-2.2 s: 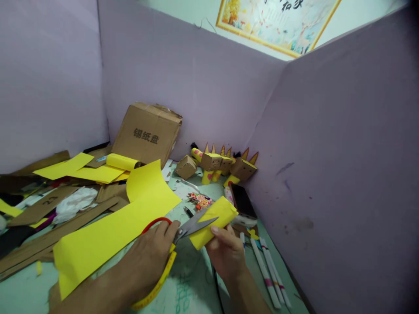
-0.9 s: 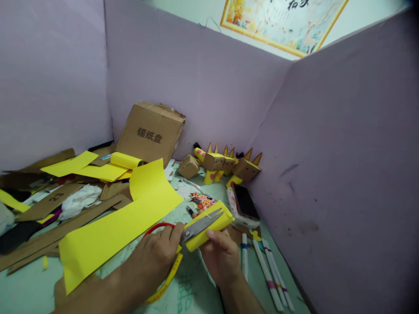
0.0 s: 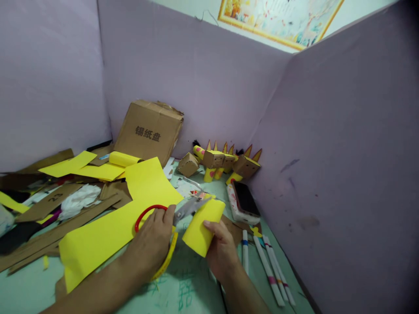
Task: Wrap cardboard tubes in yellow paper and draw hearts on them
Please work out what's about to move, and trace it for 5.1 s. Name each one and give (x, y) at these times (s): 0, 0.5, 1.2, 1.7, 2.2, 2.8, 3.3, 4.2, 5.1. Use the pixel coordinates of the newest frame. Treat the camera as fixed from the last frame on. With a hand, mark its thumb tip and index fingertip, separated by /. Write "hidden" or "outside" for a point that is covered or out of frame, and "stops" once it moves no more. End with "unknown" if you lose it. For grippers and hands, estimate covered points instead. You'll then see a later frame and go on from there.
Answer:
scissors with red and yellow handles: (173, 219) (159, 205) (154, 206) (156, 209) (161, 222) (157, 220) (152, 235) (156, 238) (154, 238)
yellow paper-wrapped cardboard tube: (204, 226) (200, 244) (197, 221) (203, 222) (179, 229) (197, 234) (202, 229) (199, 235) (199, 238)
left hand: (160, 225)/(172, 208) (174, 221)/(172, 202) (172, 216)/(166, 202) (178, 236)/(170, 204) (177, 237)/(169, 214) (166, 220)/(173, 214) (130, 242)/(158, 221) (136, 247)/(162, 222) (132, 239)/(160, 225)
right hand: (204, 222)/(201, 206) (196, 247)/(188, 231) (201, 230)/(204, 207) (214, 222)/(208, 213) (183, 254)/(194, 207) (190, 242)/(189, 220) (194, 236)/(193, 222) (189, 239)/(188, 227) (188, 243)/(187, 234)

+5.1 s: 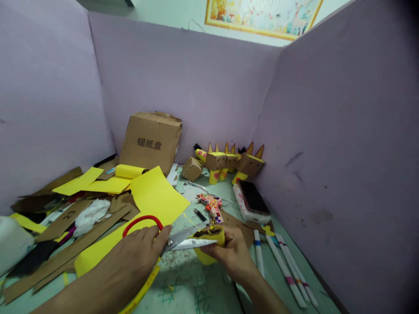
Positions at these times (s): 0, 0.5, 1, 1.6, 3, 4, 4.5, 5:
scissors with red and yellow handles: (165, 247) (162, 250) (159, 245) (161, 249) hidden (174, 226) (153, 239) (155, 239)
yellow paper-wrapped cardboard tube: (209, 243) (209, 244) (209, 241) (207, 248) (208, 234) (201, 241) (217, 229) (211, 237)
left hand: (144, 250)/(169, 234) (143, 250)/(168, 243) (140, 248)/(165, 233) (145, 247)/(166, 234) unknown
right hand: (198, 249)/(197, 240) (200, 248)/(200, 244) (200, 246)/(198, 235) (196, 252)/(196, 246) (199, 244)/(197, 225) (194, 247)/(196, 219) (210, 236)/(211, 215) (202, 245)/(202, 224)

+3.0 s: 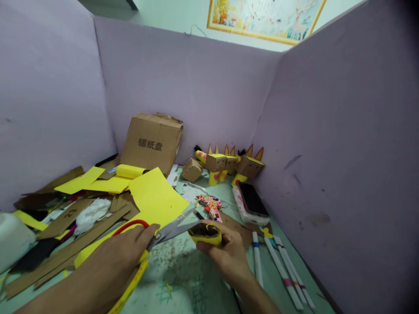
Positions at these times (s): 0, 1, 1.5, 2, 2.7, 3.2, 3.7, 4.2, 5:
scissors with red and yellow handles: hidden (173, 225) (153, 238) (154, 238) (157, 239) (157, 241) (153, 230) (166, 245) (165, 247)
yellow paper-wrapped cardboard tube: (206, 235) (200, 241) (216, 229) (209, 237) (209, 242) (208, 244) (208, 238) (205, 243) (202, 243)
right hand: (197, 244)/(196, 225) (192, 247)/(195, 220) (208, 236)/(210, 216) (201, 245)/(201, 224) (199, 249)/(199, 230) (198, 250)/(198, 231) (199, 248)/(198, 227) (193, 253)/(195, 237) (193, 250)/(193, 235)

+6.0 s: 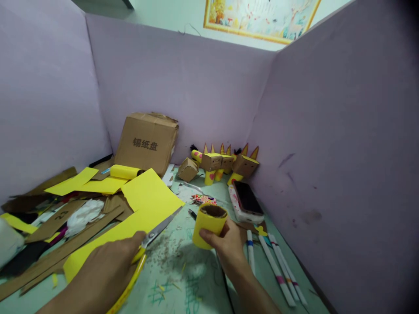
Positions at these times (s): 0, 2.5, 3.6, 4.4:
scissors with red and yellow handles: (143, 245) (170, 247) (110, 216) (105, 225)
yellow paper-wrapped cardboard tube: (209, 226) (219, 225) (218, 220) (214, 224)
left hand: (131, 260)/(143, 245) (137, 169)/(138, 166) (133, 222)/(139, 216) outside
right hand: (200, 231)/(205, 214) (209, 227)/(214, 217) (207, 224)/(215, 212) (204, 224)/(212, 213)

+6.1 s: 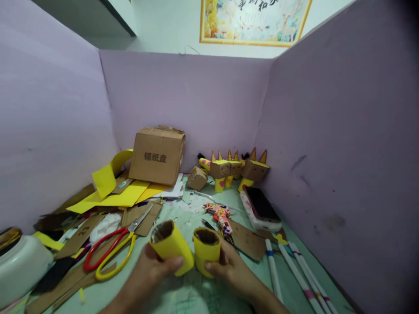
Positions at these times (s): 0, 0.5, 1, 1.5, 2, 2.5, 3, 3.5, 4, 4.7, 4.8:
yellow paper-wrapped cardboard tube: (207, 251) (206, 261) (207, 258) (206, 258) (206, 258) (206, 253) (205, 254) (205, 255) stops
yellow paper-wrapped cardboard tube: (172, 248) (186, 255) (186, 253) (185, 258) (185, 258) (183, 256) (183, 262) (185, 255) (184, 254) (181, 254) (183, 258)
left hand: (183, 248)/(181, 236) (199, 277)/(196, 247) (204, 277)/(201, 253) (192, 287)/(197, 262) (191, 290)/(196, 264) (195, 289)/(200, 263) (197, 290)/(204, 266) (194, 282)/(197, 253) (197, 260)/(200, 248) (195, 282)/(195, 262) (196, 284)/(196, 264)
right hand: (203, 269)/(199, 231) (207, 290)/(193, 244) (200, 282)/(196, 246) (200, 285)/(196, 256) (200, 285)/(197, 260) (205, 279)/(197, 247) unknown

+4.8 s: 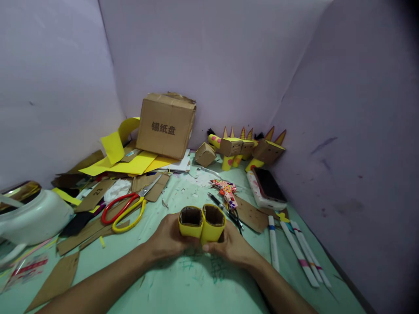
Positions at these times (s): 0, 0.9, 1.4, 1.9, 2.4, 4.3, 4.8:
yellow paper-wrapped cardboard tube: (191, 222) (192, 227) (192, 226) (191, 219) (192, 215) (187, 212) (189, 212)
left hand: (203, 244)/(203, 229) (192, 249)/(202, 232) (190, 236)/(198, 227) (189, 226)/(197, 210) (189, 219)/(197, 202) (197, 235)/(190, 199) (197, 236)/(189, 197)
right hand: (202, 249)/(199, 222) (209, 238)/(200, 218) (212, 225)/(194, 215) (204, 231)/(203, 210) (218, 211)/(205, 203) unknown

